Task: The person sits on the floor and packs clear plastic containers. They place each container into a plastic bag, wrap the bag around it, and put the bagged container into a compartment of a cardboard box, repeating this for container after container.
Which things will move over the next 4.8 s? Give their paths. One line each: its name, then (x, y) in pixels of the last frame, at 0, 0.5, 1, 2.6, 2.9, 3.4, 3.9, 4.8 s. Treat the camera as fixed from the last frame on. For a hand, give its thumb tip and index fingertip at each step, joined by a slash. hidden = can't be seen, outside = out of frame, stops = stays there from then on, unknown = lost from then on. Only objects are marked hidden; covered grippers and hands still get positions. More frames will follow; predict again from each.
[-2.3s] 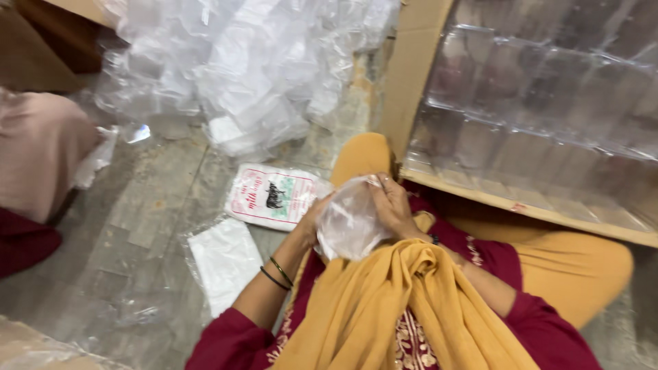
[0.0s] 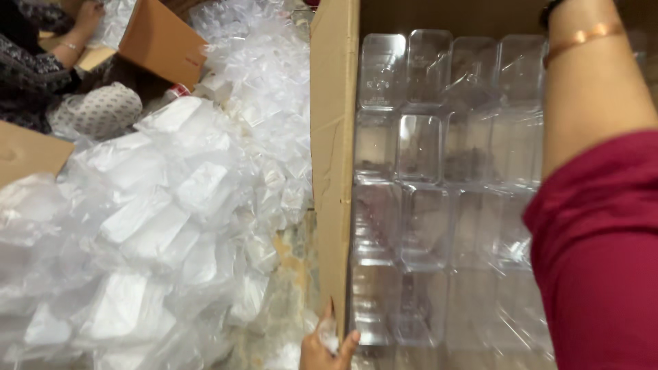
bunch of thin plastic bags: (308, 344) (294, 352) (298, 349) (285, 352) outside outside outside outside
clear plastic container: hidden hidden (464, 77) (508, 101) outside outside outside outside
left hand: (355, 333)/(329, 299) (349, 332)/(327, 303) (348, 315)/(323, 286) (303, 310)/(291, 286) outside/(333, 288) (287, 365)/(315, 327) outside/(304, 357) outside

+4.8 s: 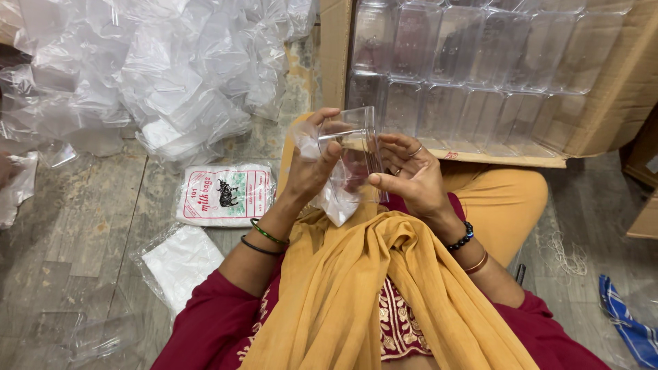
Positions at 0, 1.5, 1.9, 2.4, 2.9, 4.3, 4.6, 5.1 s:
bunch of thin plastic bags: (331, 190) (307, 211) (309, 215) (292, 224) (297, 225) (262, 216) (263, 217) (261, 211)
clear plastic container: (352, 154) (322, 161) (320, 162) (315, 191) (315, 185) (324, 190) (323, 194) (322, 185)
left hand: (338, 147)/(335, 110) (338, 194)/(296, 131) (337, 196)/(294, 136) (296, 167)/(327, 164) (327, 193)/(303, 161) (343, 217)/(304, 156) (341, 226)/(303, 160) (340, 211)/(296, 155)
right hand: (375, 178)/(381, 136) (333, 182)/(334, 155) (333, 186)/(337, 162) (331, 219)/(319, 163) (333, 209)/(327, 164) (332, 182)/(328, 161) (327, 184)/(325, 165) (322, 174)/(325, 170)

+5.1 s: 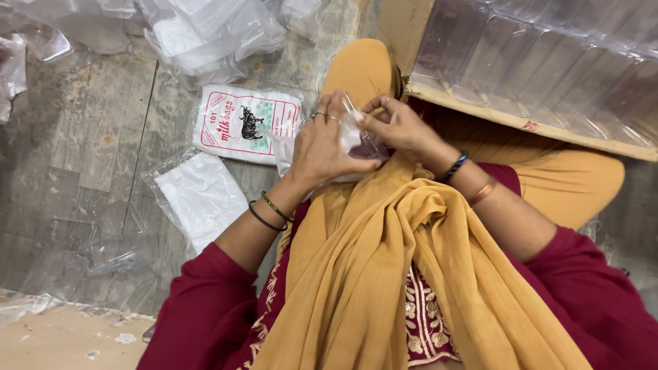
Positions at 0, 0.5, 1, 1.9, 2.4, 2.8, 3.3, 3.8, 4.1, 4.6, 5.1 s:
bunch of thin plastic bags: (288, 152) (287, 152) (313, 177) (333, 188) (324, 176) (287, 167) (288, 153) (367, 120) (392, 110) (383, 127) (396, 117)
clear plastic container: (358, 132) (351, 128) (361, 160) (369, 153) (364, 147) (362, 148) (370, 143) (502, 58) (496, 60) (505, 57) (505, 57)
left hand: (374, 165)/(335, 91) (367, 166)/(327, 91) (355, 141)/(365, 135) (377, 179)/(365, 124) (372, 169)/(354, 103) (373, 192)/(345, 113) (358, 178)/(343, 109) (366, 40)/(383, 61) (399, 28)/(412, 51) (391, 53)/(403, 74) (436, 46)/(434, 41)
right hand: (360, 120)/(362, 113) (361, 144)/(359, 125) (376, 179)/(370, 136) (385, 180)/(383, 146) (371, 142)/(372, 106) (367, 144)/(364, 115) (366, 153)/(375, 112) (459, 59)/(525, 21) (459, 49)/(521, 19) (454, 56)/(524, 28) (440, 87)/(441, 77)

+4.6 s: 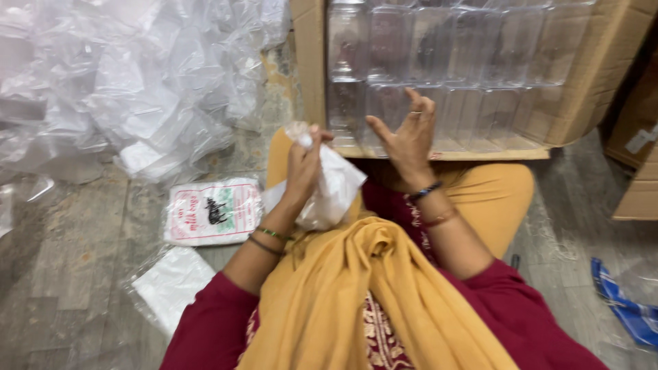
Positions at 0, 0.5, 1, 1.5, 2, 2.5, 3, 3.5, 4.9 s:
bunch of thin plastic bags: (329, 185) (331, 174) (337, 177) (339, 177) (340, 187) (343, 190) (329, 187) (335, 173) (286, 221)
clear plastic container: (389, 113) (389, 113) (389, 113) (389, 113) (389, 113) (389, 113) (389, 113) (367, 136) (239, 174)
thin clear plastic bag: hidden hidden hidden hidden hidden hidden (377, 164) (387, 123) (246, 174)
left hand: (316, 127)/(334, 139) (340, 115)/(342, 111) (356, 133)/(349, 143) (349, 135)/(351, 131) (352, 151)/(349, 155) (349, 149)/(348, 159) (336, 143)/(347, 137) (319, 132)/(326, 125) (239, 173)/(270, 180)
right hand: (368, 117)/(410, 87) (358, 143)/(359, 136) (371, 134)/(367, 127) (371, 145)/(368, 139) (374, 147)/(370, 145) (381, 142)/(373, 144) (412, 141)/(412, 133) (371, 152)/(371, 147) (274, 188)/(273, 155)

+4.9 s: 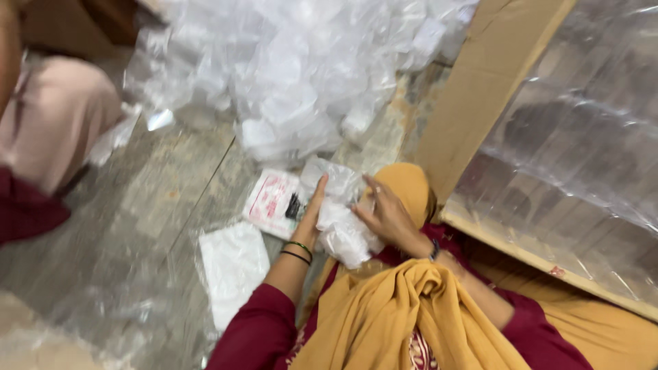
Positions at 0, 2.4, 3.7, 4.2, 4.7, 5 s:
bunch of thin plastic bags: (344, 236) (474, 179) (413, 228) (431, 242) (430, 250) (431, 253)
clear plastic container: hidden (544, 160) (485, 191) stops
clear plastic container: hidden (589, 181) (525, 205) stops
layer of clear plastic containers: hidden (649, 202) (602, 195) stops
left hand: (324, 174)/(346, 190) (518, 165)/(490, 121) (435, 184)/(429, 166) (451, 220)/(432, 219) (455, 214)/(437, 222) (453, 225)/(448, 223)
right hand: (355, 208)/(367, 177) outside (433, 237)/(440, 208) (477, 231)/(472, 223) (488, 230)/(485, 224) (488, 224)/(481, 226)

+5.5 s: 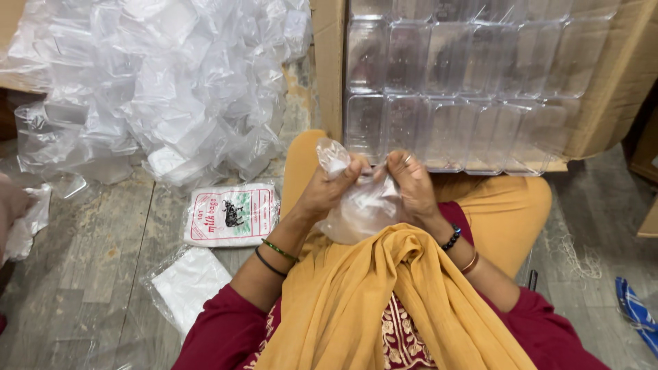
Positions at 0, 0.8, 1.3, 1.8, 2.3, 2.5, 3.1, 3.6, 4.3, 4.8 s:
bunch of thin plastic bags: (358, 206) (322, 193) (295, 238) (307, 253) (292, 264) (307, 234) (303, 194) (327, 198) (363, 173) (359, 177)
clear plastic container: (365, 125) (356, 149) (316, 203) (319, 185) (318, 195) (281, 167) (241, 148) stops
clear plastic container: (405, 125) (405, 125) (405, 125) (405, 125) (405, 125) (405, 125) (405, 125) (405, 125) (406, 126) (386, 135)
thin clear plastic bag: hidden (337, 159) (305, 198) (309, 171) (315, 194) (275, 161) (244, 141) stops
left hand: (358, 164)/(367, 169) (337, 145)/(338, 133) (298, 201)/(301, 191) (298, 209)/(298, 196) (307, 230)/(290, 191) (298, 193)/(291, 181) (285, 137)/(292, 147) (334, 155)/(331, 165) (374, 109)/(378, 109) (366, 142)/(377, 149)
right hand: (395, 156)/(386, 163) (380, 130)/(379, 138) (322, 192)/(324, 193) (339, 184)/(337, 178) (335, 190)/(342, 188) (329, 191)/(338, 186) (326, 178)/(330, 155) (362, 152)/(359, 150) (424, 109)/(428, 106) (408, 103)/(405, 112)

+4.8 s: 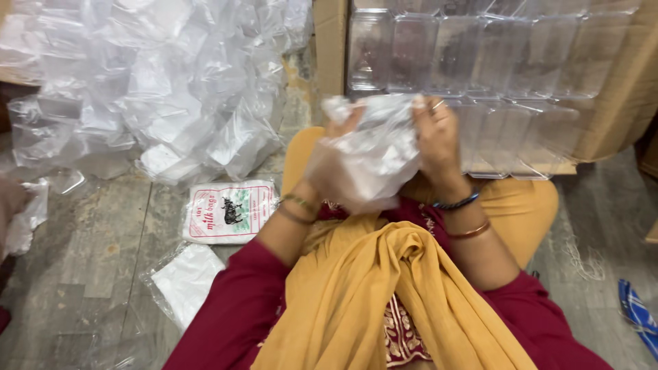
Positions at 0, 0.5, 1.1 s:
bunch of thin plastic bags: (360, 175) (304, 230) (311, 238)
clear plastic container: (389, 134) (308, 186) (310, 133)
thin clear plastic bag: (382, 139) (304, 190) (309, 119)
left hand: (368, 139)/(379, 146) (295, 186)/(300, 181) (306, 192)/(306, 189)
right hand: (412, 100)/(408, 109) (328, 176)/(329, 178) (312, 147)/(311, 140)

